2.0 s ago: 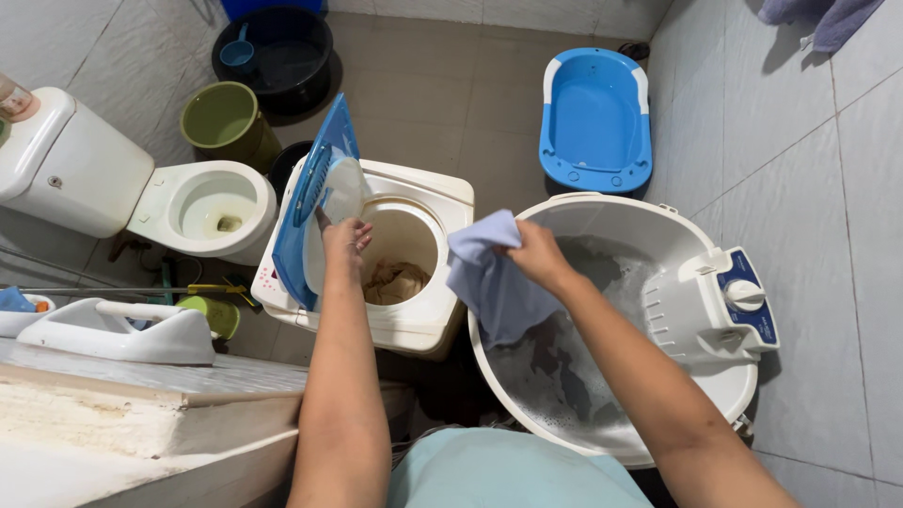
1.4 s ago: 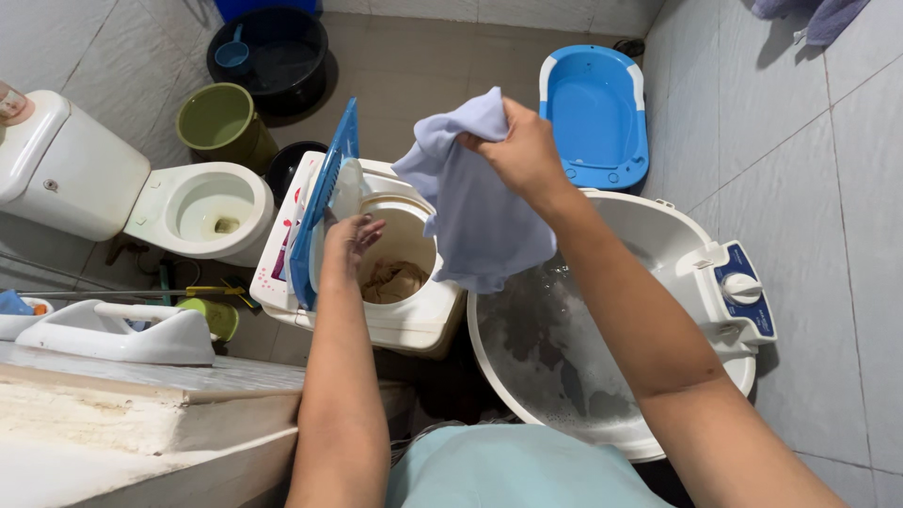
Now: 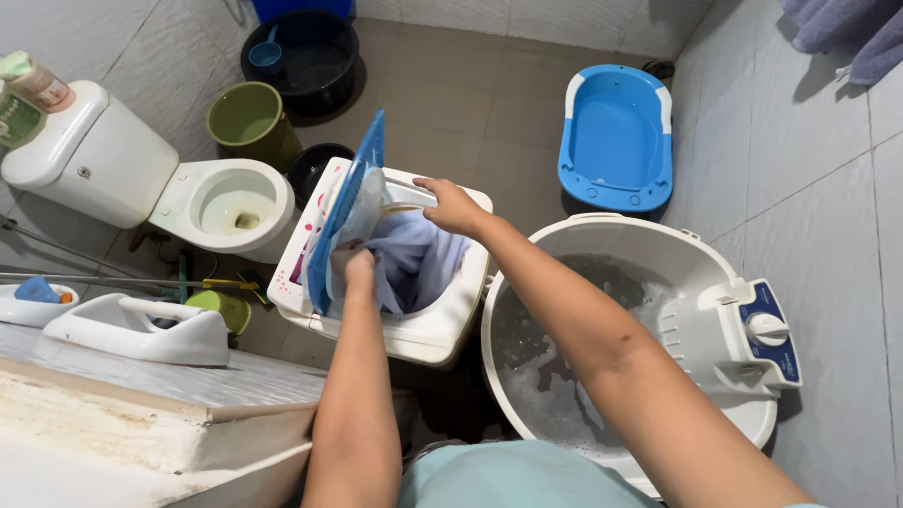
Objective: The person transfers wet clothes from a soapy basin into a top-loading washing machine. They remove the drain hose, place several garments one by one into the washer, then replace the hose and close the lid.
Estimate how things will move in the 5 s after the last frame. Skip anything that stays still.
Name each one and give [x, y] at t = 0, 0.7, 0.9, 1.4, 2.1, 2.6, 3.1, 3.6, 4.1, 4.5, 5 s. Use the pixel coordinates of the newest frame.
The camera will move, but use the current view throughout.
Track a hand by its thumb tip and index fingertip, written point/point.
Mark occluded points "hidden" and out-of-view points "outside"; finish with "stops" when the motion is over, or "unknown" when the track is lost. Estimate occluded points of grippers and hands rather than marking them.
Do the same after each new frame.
translucent blue outer lid: [346, 209] [380, 197] [375, 216] [403, 236] [398, 234] [396, 236] [409, 252] [409, 267] stops
white slotted plastic disc: hidden hidden [361, 226] [381, 239] [388, 232] [372, 238] [366, 191] [434, 242] [533, 267] [576, 274] [543, 283]
translucent white inner lid: [361, 226] [392, 253] [402, 261] [427, 283] [427, 283] [427, 283] hidden hidden hidden hidden hidden
lavender cloth: [415, 260] [408, 284] [408, 284] hidden hidden hidden hidden hidden hidden hidden hidden
magenta detergent sachet: [298, 268] [298, 268] [298, 268] [317, 243] [379, 191] [395, 186] [371, 179] [468, 194] [621, 242] [670, 257] [615, 262]
left hand: [362, 252]/[363, 240] [384, 235]/[397, 234] [311, 192]/[315, 183] [327, 241]/[307, 246] [363, 213]/[363, 194] [417, 223]/[399, 220] [378, 205]/[364, 209] [428, 221]/[418, 220] [527, 245]/[522, 243] [563, 264]/[563, 205] [520, 263]/[518, 240]
right hand: [429, 213]/[413, 180] [382, 177]/[385, 173] [373, 203]/[391, 182] [423, 237]/[429, 216] [427, 241]/[433, 223] [423, 246]/[426, 224] [460, 277]/[458, 267] [483, 241]/[506, 183] [560, 246]/[558, 218] [619, 263]/[617, 240] [578, 265]/[584, 248]

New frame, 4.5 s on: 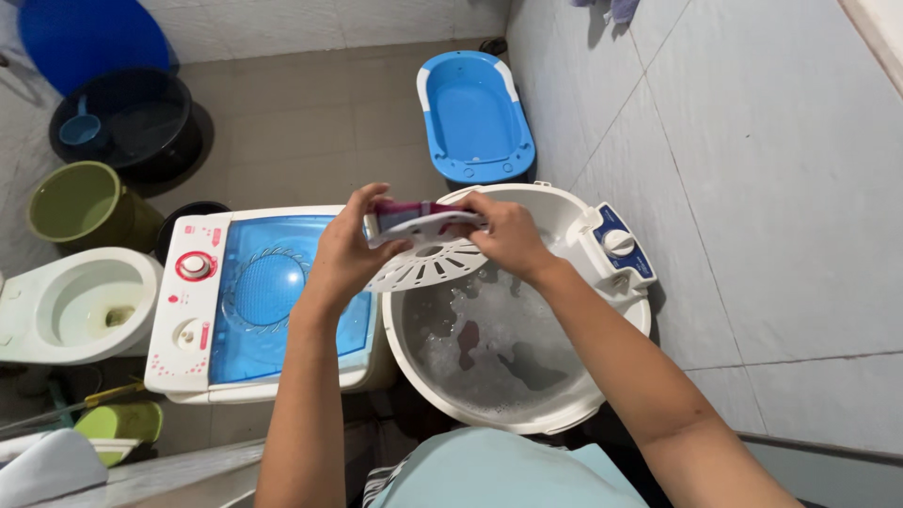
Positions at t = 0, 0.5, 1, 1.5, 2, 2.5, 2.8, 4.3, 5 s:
white slotted plastic disc: [426, 251] [405, 269] [368, 294] [319, 324] [275, 306] [293, 295] [313, 300] [246, 272] [166, 263]
magenta detergent sachet: [419, 213] [386, 230] [339, 262] [323, 237] [248, 308] [253, 299] [256, 292] [205, 295] [132, 275]
left hand: [408, 245]/[388, 190] [378, 257]/[370, 236] [344, 283]/[332, 261] [288, 308]/[278, 299] [256, 302]/[214, 287] [318, 281]/[273, 255] [305, 288]/[291, 257] [243, 307]/[239, 299] [168, 302]/[159, 288]
right hand: [463, 228]/[454, 208] [426, 242]/[430, 225] [389, 247]/[382, 240] [381, 202]/[375, 195] [324, 250]/[319, 237] [327, 244]/[311, 235] [327, 251]/[309, 227] [353, 250]/[341, 227] [370, 286]/[364, 277]

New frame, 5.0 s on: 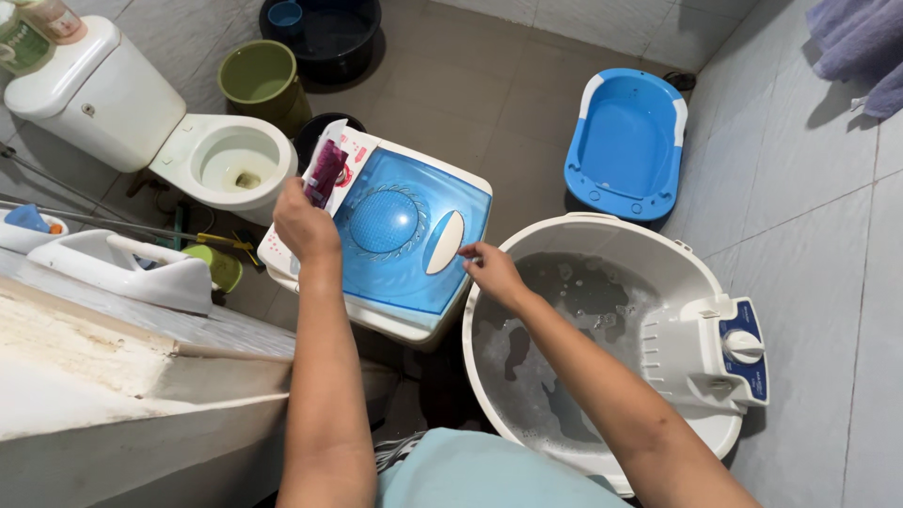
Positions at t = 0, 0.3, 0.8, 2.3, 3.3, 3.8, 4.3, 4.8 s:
translucent blue outer lid: [402, 231] [402, 231] [402, 231] [402, 231] [402, 231] [402, 231] [402, 231] [391, 214]
white slotted plastic disc: [319, 167] [390, 194] [424, 209] [510, 218] [539, 249] [552, 243] [510, 247] [468, 237]
magenta detergent sachet: [326, 172] [386, 203] [415, 211] [391, 207] [365, 208] [374, 211] [372, 211] [363, 204]
left hand: [305, 201]/[304, 186] [350, 222]/[359, 199] [367, 211]/[383, 181] [369, 237]/[369, 213] [362, 240]/[367, 226] [368, 245]/[374, 236] [368, 243]/[370, 238] [361, 232]/[360, 234]
right hand: [466, 264]/[464, 253] [460, 227]/[471, 182] [476, 214]/[477, 206] [570, 220]/[564, 229] [601, 229]/[601, 233] [609, 223]/[609, 232] [560, 230]/[559, 234] [499, 234]/[491, 239]

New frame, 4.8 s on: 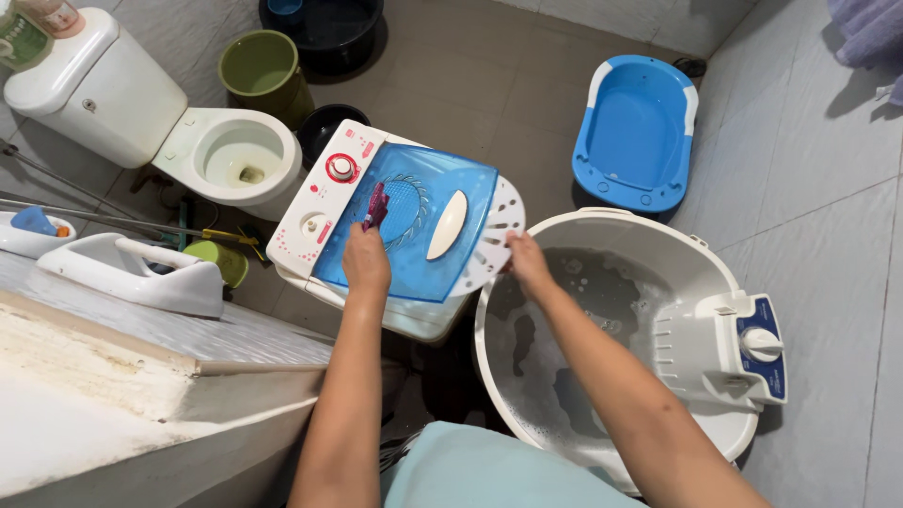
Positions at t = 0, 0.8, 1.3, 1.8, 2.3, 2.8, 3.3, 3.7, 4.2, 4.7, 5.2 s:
translucent blue outer lid: [409, 222] [403, 207] [378, 180] [363, 169] [370, 169] [342, 160] [323, 162] [325, 166] [342, 171] [343, 150] [397, 179]
white slotted plastic disc: [480, 237] hidden hidden [378, 203] [381, 200] [355, 185] [338, 178] [340, 185] [352, 187] [347, 182] [387, 194]
translucent white inner lid: hidden [419, 245] [419, 245] [406, 234] [391, 215] [356, 196] [360, 181] [365, 186] [379, 189] [385, 178] [403, 192]
magenta detergent sachet: [375, 207] [341, 214] [328, 218] stops
left hand: [373, 235]/[371, 236] [360, 233]/[360, 217] [382, 233]/[369, 197] [355, 223]/[346, 197] [360, 223]/[346, 203] [368, 215]/[354, 197] [327, 212]/[340, 192] [341, 208]/[351, 185] [365, 214]/[368, 196] [377, 208]/[359, 188] [401, 194]/[418, 195]
right hand: [511, 234]/[503, 239] [453, 219]/[447, 233] [422, 183]/[401, 201] [453, 277]/[439, 259] [424, 242]/[416, 224] [374, 198]/[370, 171] [381, 207]/[364, 169] [482, 248]/[461, 224] [561, 305]/[546, 281] [558, 322]/[558, 303] [534, 335]/[545, 324]

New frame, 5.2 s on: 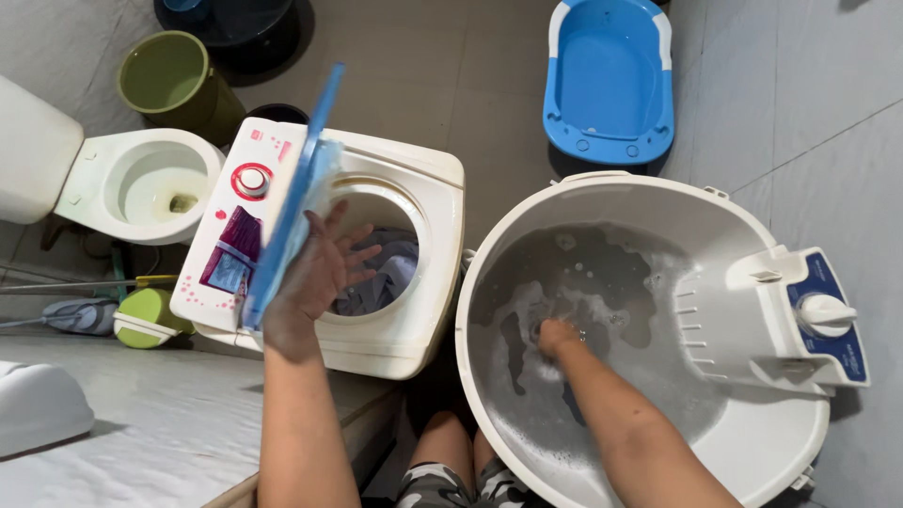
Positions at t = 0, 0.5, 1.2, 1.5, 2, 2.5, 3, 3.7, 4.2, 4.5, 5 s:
translucent blue outer lid: [291, 205] [274, 191] [301, 211] [291, 206] [307, 218] [297, 216] [294, 215] [321, 229] [325, 230] [322, 234] [296, 218]
white slotted plastic disc: [299, 219] [291, 217] [318, 217] [310, 216] [313, 218] [317, 221] [319, 206] [369, 229] [389, 216] [380, 212] [324, 223]
translucent white inner lid: [308, 219] [309, 210] [323, 227] [315, 226] [344, 249] [371, 271] [371, 271] [389, 278] [399, 270] [390, 260] [337, 220]
gray floral patterned garment: hidden [540, 323] [552, 286] [531, 229] [433, 263] [429, 271] [450, 269] [507, 300] [501, 286] [509, 289] [497, 263]
left hand: [314, 217]/[346, 209] [337, 234]/[327, 194] [344, 215]/[333, 202] [382, 251]/[334, 205] [396, 253]/[372, 197] [372, 247]/[356, 192] [375, 248]/[356, 209] [418, 253]/[415, 250] [414, 248]/[420, 258] [426, 248]/[414, 259] [354, 241]/[338, 232]
right hand: [532, 338]/[543, 322] [559, 294]/[564, 293] [596, 197]/[577, 180] [555, 165]/[528, 85] [351, 214]/[348, 126] [470, 329]/[496, 253] [536, 266]/[536, 263] [508, 263]/[517, 254] [507, 260]/[521, 252] [516, 263]/[529, 254] [498, 239]/[502, 210]

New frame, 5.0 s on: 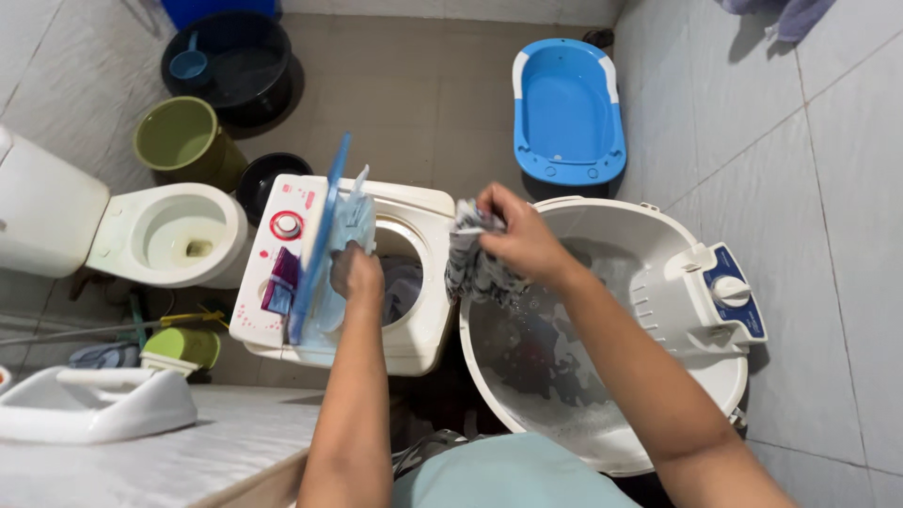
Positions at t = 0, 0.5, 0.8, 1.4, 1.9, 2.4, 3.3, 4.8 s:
translucent blue outer lid: [320, 240] [286, 231] [269, 231] [258, 227] [259, 222] [260, 222] [258, 216] [326, 240]
white slotted plastic disc: [343, 243] [314, 229] [301, 224] [292, 223] [295, 215] [296, 217] [296, 213] [344, 243]
translucent white inner lid: [354, 240] [322, 246] [318, 248] [309, 250] [313, 249] [317, 246] [319, 242] [352, 250]
gray floral patterned garment: [483, 258] [367, 209] [377, 253] [374, 249] [384, 281] [390, 286] stops
left hand: [368, 256]/[354, 250] [327, 242]/[321, 255] [336, 241]/[334, 231] [317, 255]/[311, 248] [326, 259]/[301, 249] [330, 266]/[297, 251] [344, 271]/[304, 242] [406, 259]/[374, 221]
right hand: [482, 237]/[484, 218] [351, 175]/[364, 133] [362, 216]/[366, 209] [378, 177]/[379, 170] [410, 206]/[404, 189] [543, 327]/[553, 296] [505, 357]/[510, 332] [512, 219]/[511, 175]

